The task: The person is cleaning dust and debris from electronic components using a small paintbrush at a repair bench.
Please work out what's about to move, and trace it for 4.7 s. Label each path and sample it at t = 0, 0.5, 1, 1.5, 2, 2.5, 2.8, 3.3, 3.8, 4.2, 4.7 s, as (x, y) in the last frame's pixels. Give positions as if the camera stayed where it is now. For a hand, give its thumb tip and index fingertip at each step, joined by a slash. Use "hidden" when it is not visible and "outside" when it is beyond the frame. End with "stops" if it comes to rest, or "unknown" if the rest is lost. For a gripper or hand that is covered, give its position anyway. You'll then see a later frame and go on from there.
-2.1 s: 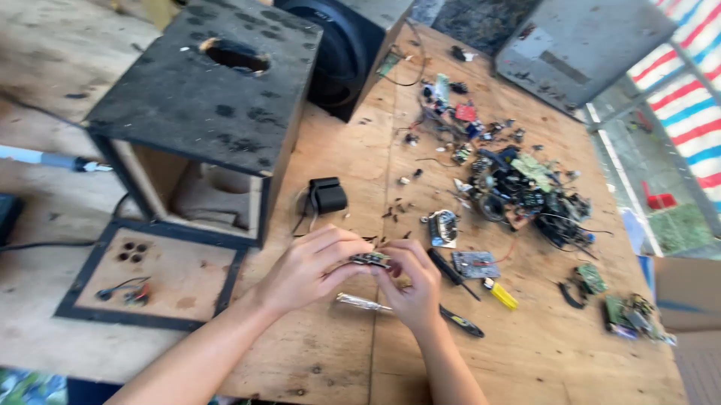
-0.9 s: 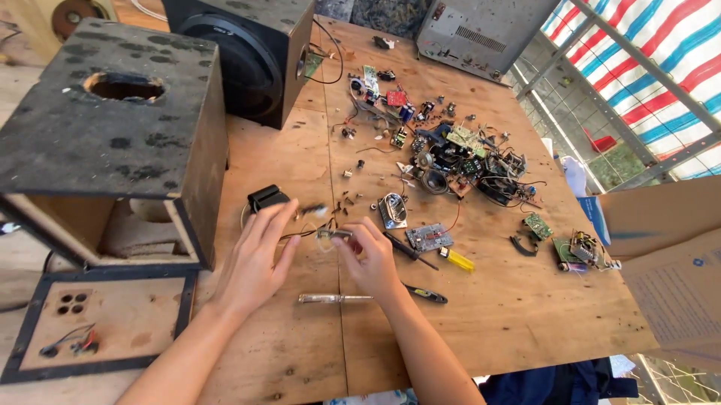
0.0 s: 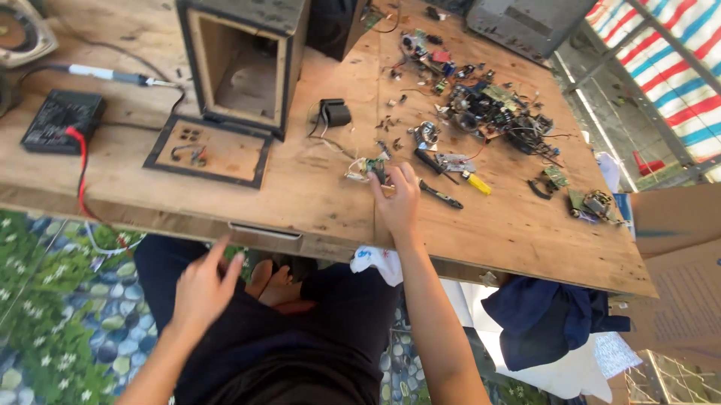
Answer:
small circuit boards joined by a ribbon cable: (374, 168) (377, 171) (381, 171) (382, 170) (382, 167) (383, 132) (387, 77) (376, 111) (369, 105) (376, 109) (378, 121)
left hand: (238, 260)/(232, 237) (250, 240)/(226, 241) (261, 245)/(250, 217) (254, 249)/(248, 215) (259, 242)/(251, 221) (289, 303)/(298, 254) (362, 129)/(367, 121) (382, 135)/(374, 90) (354, 97)/(357, 84) (359, 105)/(363, 89) (373, 109)/(380, 95)
right hand: (372, 173)/(382, 180) (373, 176)/(383, 182) (377, 174)/(387, 182) (379, 172)/(387, 180) (379, 172)/(386, 178) (384, 135)/(385, 140) (393, 75)/(386, 82) (387, 112)/(380, 119) (391, 112)/(382, 121) (402, 109)/(392, 124) (385, 119)/(380, 127)

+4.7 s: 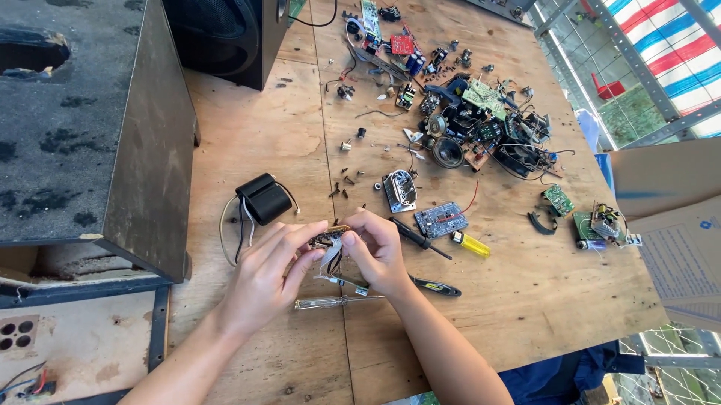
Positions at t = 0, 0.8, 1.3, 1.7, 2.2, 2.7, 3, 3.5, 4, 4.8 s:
small circuit boards joined by a ribbon cable: (333, 251) (331, 254) (329, 254) (323, 255) (320, 262) (319, 259) (316, 263) (313, 262) (319, 260) (314, 264)
left hand: (323, 246)/(330, 225) (319, 249)/(324, 227) (316, 247)/(324, 232) (318, 252)/(328, 240) (322, 256)/(323, 248) (310, 256)/(316, 242) (312, 258)/(314, 239) (309, 255)/(309, 233) (308, 257)/(314, 238) (310, 258)/(310, 241)
right hand: (343, 234)/(339, 238) (339, 242)/(334, 232) (336, 241)/(332, 232) (326, 254)/(330, 239) (328, 252)/(323, 241) (326, 251)/(327, 236) stops

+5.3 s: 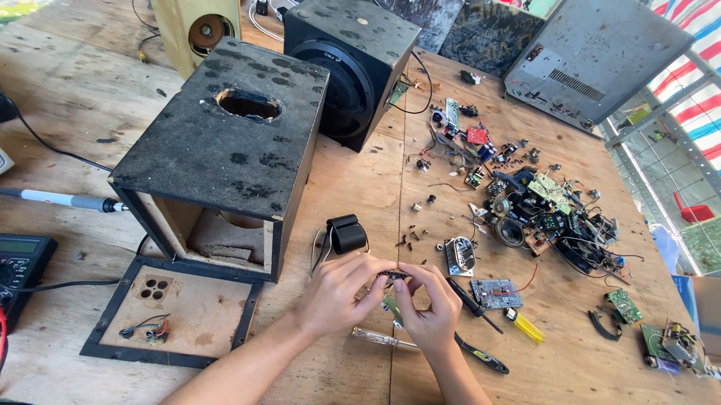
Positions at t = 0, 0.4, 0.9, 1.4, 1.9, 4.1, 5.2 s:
left hand: (385, 276)/(395, 266) (391, 278)/(391, 268) (392, 280)/(392, 267) (391, 280)/(396, 266) (390, 280)/(393, 266) (391, 287)/(391, 271) (386, 279)/(381, 276)
right hand: (399, 280)/(401, 266) (401, 280)/(401, 263) (403, 278)/(399, 265) (405, 279)/(400, 265) (404, 278)/(400, 265) outside (656, 251)/(589, 213)

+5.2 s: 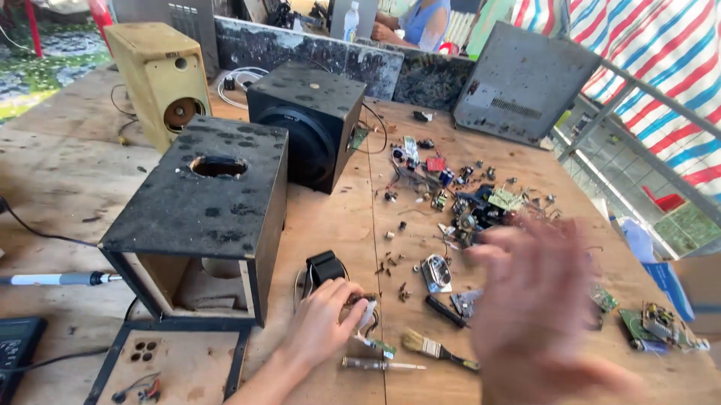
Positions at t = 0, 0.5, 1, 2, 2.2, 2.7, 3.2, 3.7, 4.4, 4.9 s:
left hand: (365, 302)/(361, 301) (368, 304)/(366, 300) (363, 308)/(361, 303) (359, 301)/(359, 288) (358, 299)/(361, 289) (360, 301)/(361, 291) (357, 301)/(360, 287) (364, 309)/(367, 299) (359, 316)/(363, 300) (360, 302)/(364, 290)

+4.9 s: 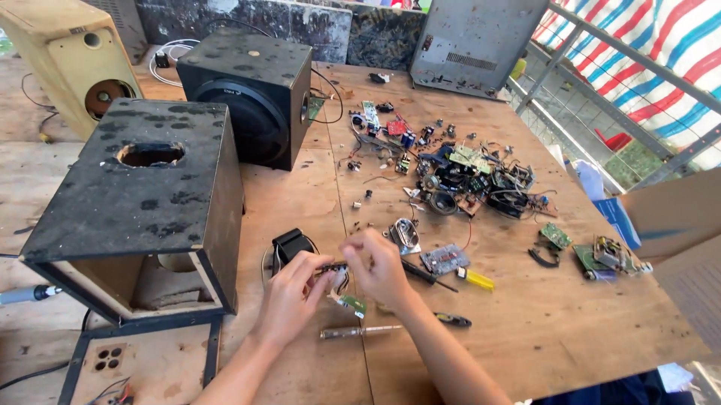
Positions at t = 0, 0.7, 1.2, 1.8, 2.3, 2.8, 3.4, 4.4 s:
right hand: (347, 247)/(343, 249) (338, 270)/(334, 264) (340, 272)/(337, 268) (342, 270)/(344, 266) (344, 268)/(342, 260) (340, 272)/(338, 260) (345, 267)/(343, 261) (339, 271)/(340, 266)

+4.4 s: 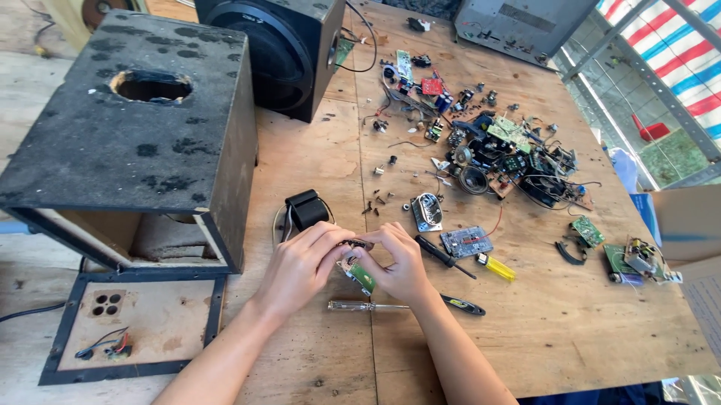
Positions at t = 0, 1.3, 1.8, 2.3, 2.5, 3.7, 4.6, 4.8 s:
left hand: (351, 245)/(355, 241) (341, 238)/(347, 235) (343, 240)/(348, 236) (344, 241)/(349, 238) (344, 240)/(348, 235) (344, 240)/(349, 226) stops
right hand: (354, 247)/(355, 242) (356, 243)/(353, 231) (355, 244)/(351, 235) (354, 244)/(352, 235) (353, 242)/(352, 236) (363, 240)/(362, 227) stops

